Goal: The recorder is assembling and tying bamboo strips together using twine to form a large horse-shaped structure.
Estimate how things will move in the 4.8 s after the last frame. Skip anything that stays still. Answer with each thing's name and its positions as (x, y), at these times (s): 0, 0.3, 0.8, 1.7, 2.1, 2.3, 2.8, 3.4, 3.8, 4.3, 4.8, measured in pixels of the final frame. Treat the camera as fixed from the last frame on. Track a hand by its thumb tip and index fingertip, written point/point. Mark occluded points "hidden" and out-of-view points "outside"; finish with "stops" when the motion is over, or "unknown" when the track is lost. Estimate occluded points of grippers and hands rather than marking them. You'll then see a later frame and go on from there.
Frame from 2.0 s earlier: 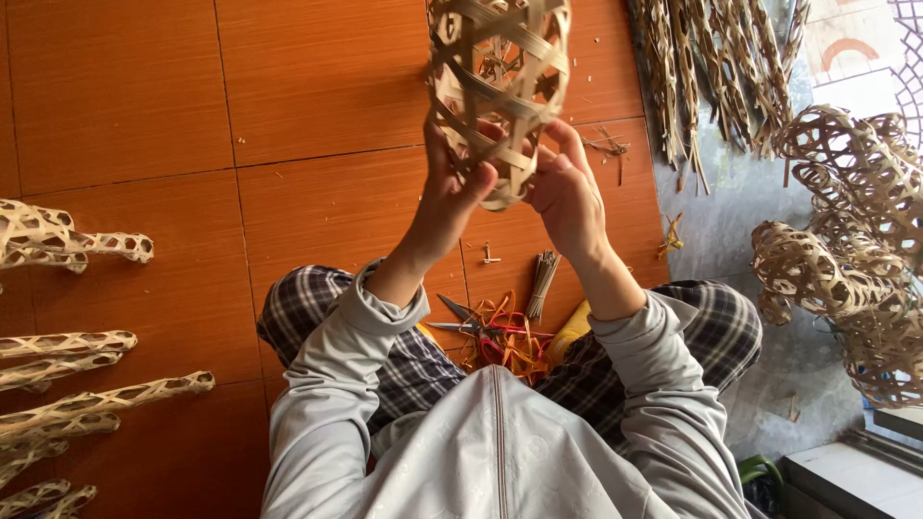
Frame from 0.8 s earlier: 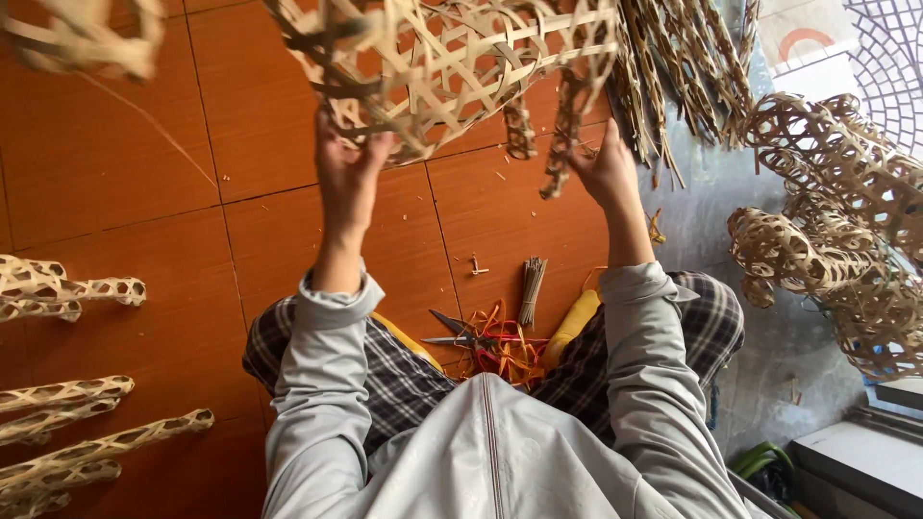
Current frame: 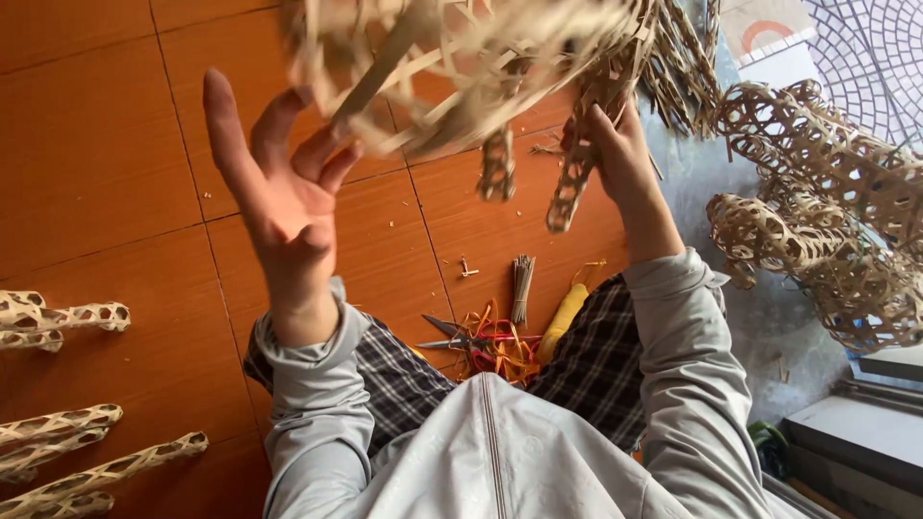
woven bamboo horse body: (469, 61) (518, 52) (511, 66) (455, 102) (450, 101) (447, 109) (400, 97) (379, 171) (386, 158) (365, 163) (342, 106)
narrow woven bamboo tube: hidden hidden hidden hidden hidden hidden hidden hidden (601, 90) (606, 113) (625, 125)
narrow woven bamboo tube: hidden hidden hidden hidden hidden hidden hidden hidden hidden (621, 93) (648, 85)
left hand: (337, 216)/(227, 83) (386, 170)/(450, 131) (445, 200)/(440, 164) (415, 161)/(408, 138) (410, 168)/(400, 150) (402, 165)/(392, 127) (357, 209)/(290, 144) (385, 236)/(380, 209) (370, 217)/(347, 200) (355, 227)/(329, 206) (305, 179)/(264, 155)
right hand: (592, 106)/(593, 83) (581, 112)/(543, 127) (583, 110)/(564, 129) (531, 137)/(515, 161) (524, 145)/(512, 166) (518, 144)/(509, 165) (507, 139)/(525, 119) (522, 151)/(529, 123) (584, 138)/(616, 108) (625, 181)/(627, 167) (638, 192)/(638, 193)

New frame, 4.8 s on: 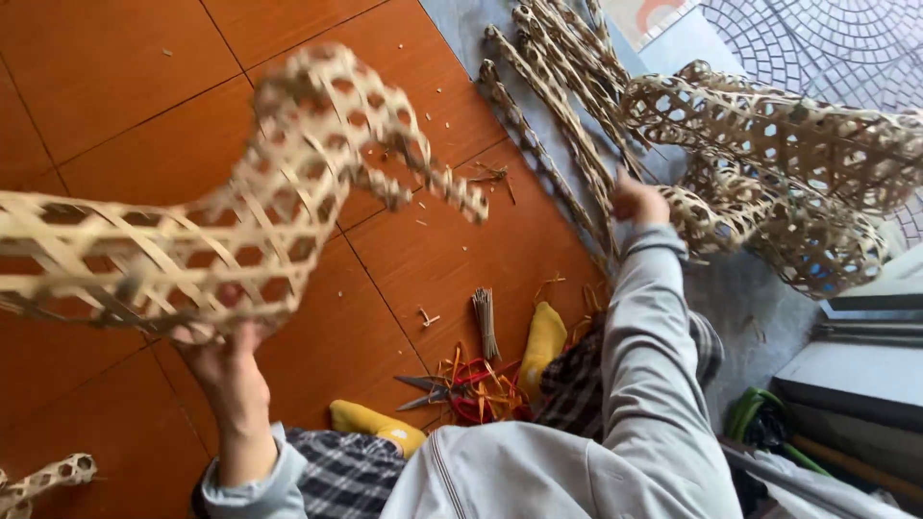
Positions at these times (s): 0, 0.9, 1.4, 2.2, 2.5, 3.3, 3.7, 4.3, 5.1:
woven bamboo horse body: (267, 223) (230, 213) (263, 194) (280, 178) (236, 205) (166, 257) (192, 248) (216, 216) (236, 209)
narrow woven bamboo tube: (574, 123) (600, 151) (647, 194) (667, 188) (546, 245) (336, 283) (339, 277) (348, 260) (344, 262)
narrow woven bamboo tube: (584, 94) (615, 185) (700, 170) (675, 208) stops
left hand: (249, 314)/(201, 302) (277, 279)/(198, 268) (261, 276)/(201, 250) (270, 264)/(214, 238) (289, 269)/(214, 243) (278, 306)/(194, 295) (297, 305)/(231, 276) (291, 284)/(261, 263) (307, 278)/(279, 260)
right hand: (604, 189)/(604, 186) (660, 100)/(689, 101) (814, 111)/(898, 121) (847, 104)/(883, 97) (561, 155)/(547, 143) (354, 299)/(344, 286) (348, 291)/(332, 263) (357, 270)/(341, 254) (350, 275)/(341, 257)

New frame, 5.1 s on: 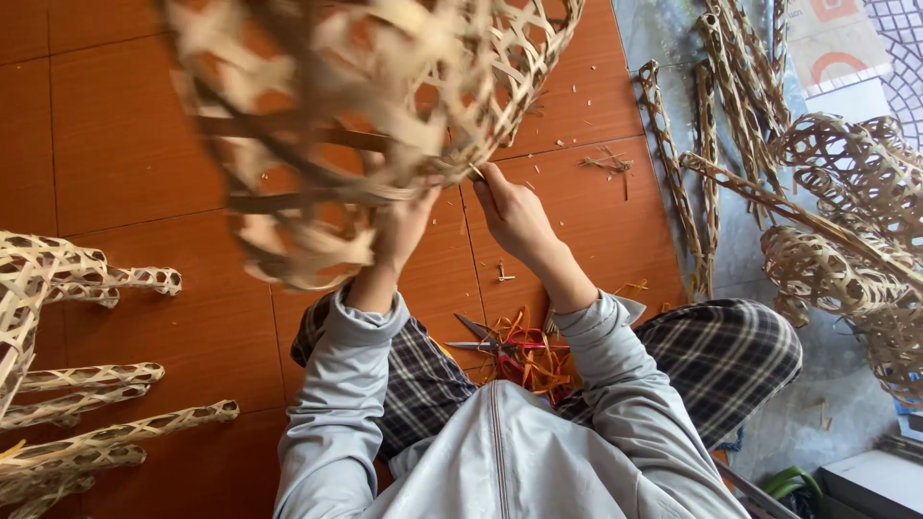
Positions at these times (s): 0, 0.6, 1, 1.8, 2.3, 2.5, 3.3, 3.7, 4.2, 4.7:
woven bamboo horse body: (404, 94) (457, 111) (470, 114) (475, 98) (469, 122) (468, 125) (464, 134) (439, 141) (407, 180) (349, 206)
narrow woven bamboo tube: (477, 173) (540, 240) (545, 253) (518, 153) (548, 248) (547, 254) (532, 230) (493, 200) (479, 235) (473, 225)
left hand: (433, 180)/(414, 156) (477, 208)/(465, 200) (475, 209)/(466, 202) (484, 203)/(454, 169) (475, 212)/(470, 197) (481, 212)/(473, 199) (485, 208)/(468, 185) (446, 193)/(413, 168) (445, 195)/(415, 170) (434, 185)/(407, 171)
right hand: (479, 185)/(477, 167) (519, 167)/(532, 148) (516, 165)/(514, 144) (512, 150)/(525, 138) (525, 167)/(529, 133) (523, 160)/(527, 139) (519, 247)/(526, 213) (491, 215)/(487, 201) (478, 204)/(473, 186) (467, 198)/(456, 193)

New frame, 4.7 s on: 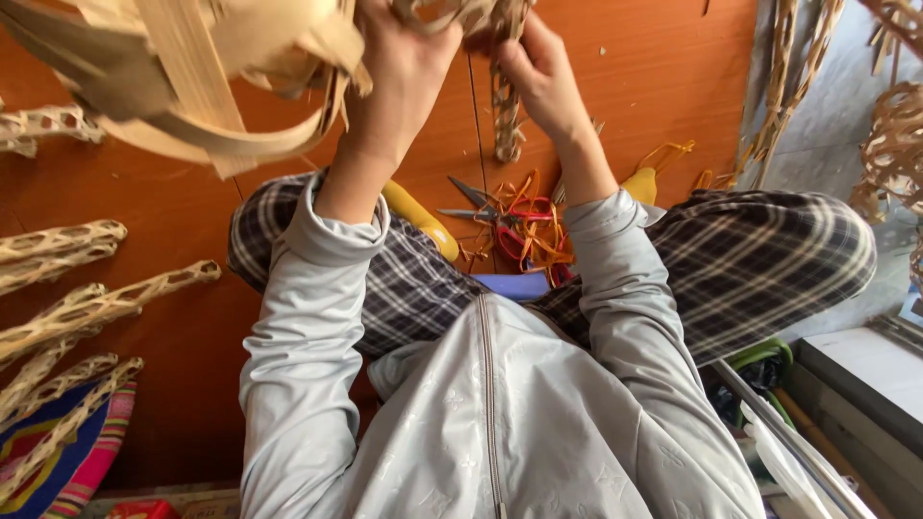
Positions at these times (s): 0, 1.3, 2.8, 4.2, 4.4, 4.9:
woven bamboo horse body: (317, 43) (297, 60) outside (718, 136) (525, 66) (544, 39)
narrow woven bamboo tube: (506, 87) (505, 85) (463, 60) (524, 193) (524, 188) (520, 207)
short piece of orange twine: hidden hidden hidden hidden (543, 202) (585, 117)
left hand: (454, 15)/outside (461, 29)/outside outside (482, 57)/(477, 77) (489, 51)/(474, 77) (488, 70)/(470, 97)
right hand: (503, 41)/(487, 27) (501, 29)/(487, 10) (466, 144)/(479, 85) (544, 153)/(538, 147) (537, 187)/(539, 183) (599, 102)/(596, 96)

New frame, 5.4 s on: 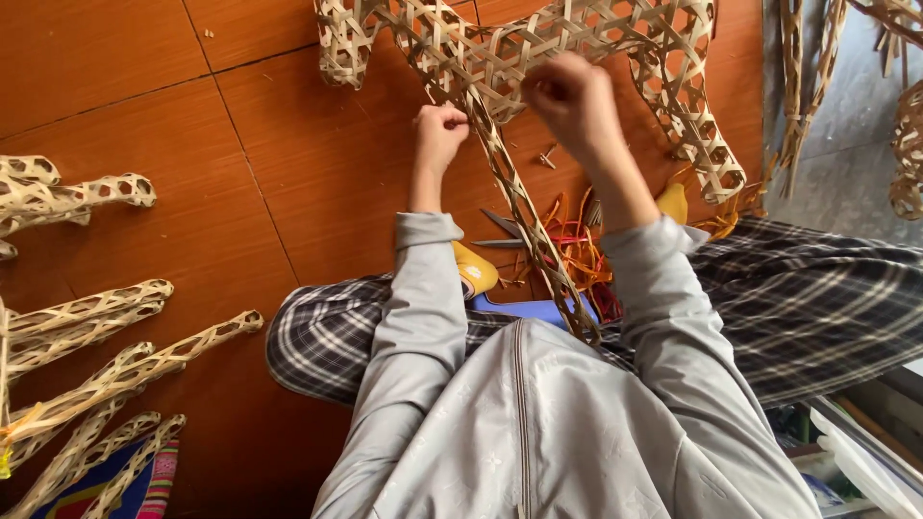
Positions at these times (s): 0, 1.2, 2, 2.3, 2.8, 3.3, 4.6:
narrow woven bamboo tube: (526, 216) (533, 227) (527, 230) (522, 219) (526, 216) (525, 221) (538, 236)
short piece of orange twine: (528, 89) (488, 125) (488, 131) (481, 124) (490, 112) (482, 115) (495, 106)
left hand: (465, 125)/(466, 120) (472, 136)/(473, 123) (476, 148)/(481, 131) (479, 137)/(477, 119) (480, 128)/(476, 113) (443, 96)/(447, 94) (498, 108)/(495, 100)
right hand: (532, 89)/(534, 82) (498, 126)/(495, 115) (491, 137)/(490, 128) (490, 128)/(489, 119) (508, 119)/(511, 111) (502, 112)/(501, 106) (504, 99)/(511, 97)

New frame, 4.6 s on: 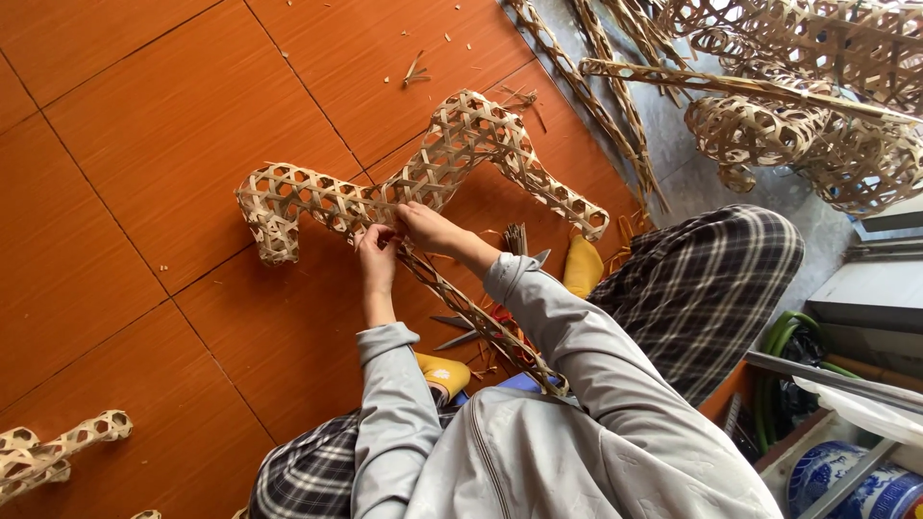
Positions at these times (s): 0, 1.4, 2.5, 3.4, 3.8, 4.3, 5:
narrow woven bamboo tube: (476, 317) (464, 304) (476, 322) (477, 298) (473, 294) (472, 297) (463, 301)
short piece of orange twine: (394, 235) (390, 239) (392, 254) (394, 231) (385, 230) (382, 234) (382, 243)
left hand: (398, 235)/(392, 231) (390, 233)/(383, 231) (376, 242)/(384, 249) (396, 237)/(391, 234) (391, 232)/(388, 234) (383, 233)/(382, 232) (383, 248)/(360, 223)
right hand: (397, 227)/(402, 224) (392, 233)/(386, 224) (392, 230)/(389, 239) (393, 228)/(389, 237) (435, 174)/(429, 175) (390, 235)/(386, 223) (388, 243)/(387, 241)

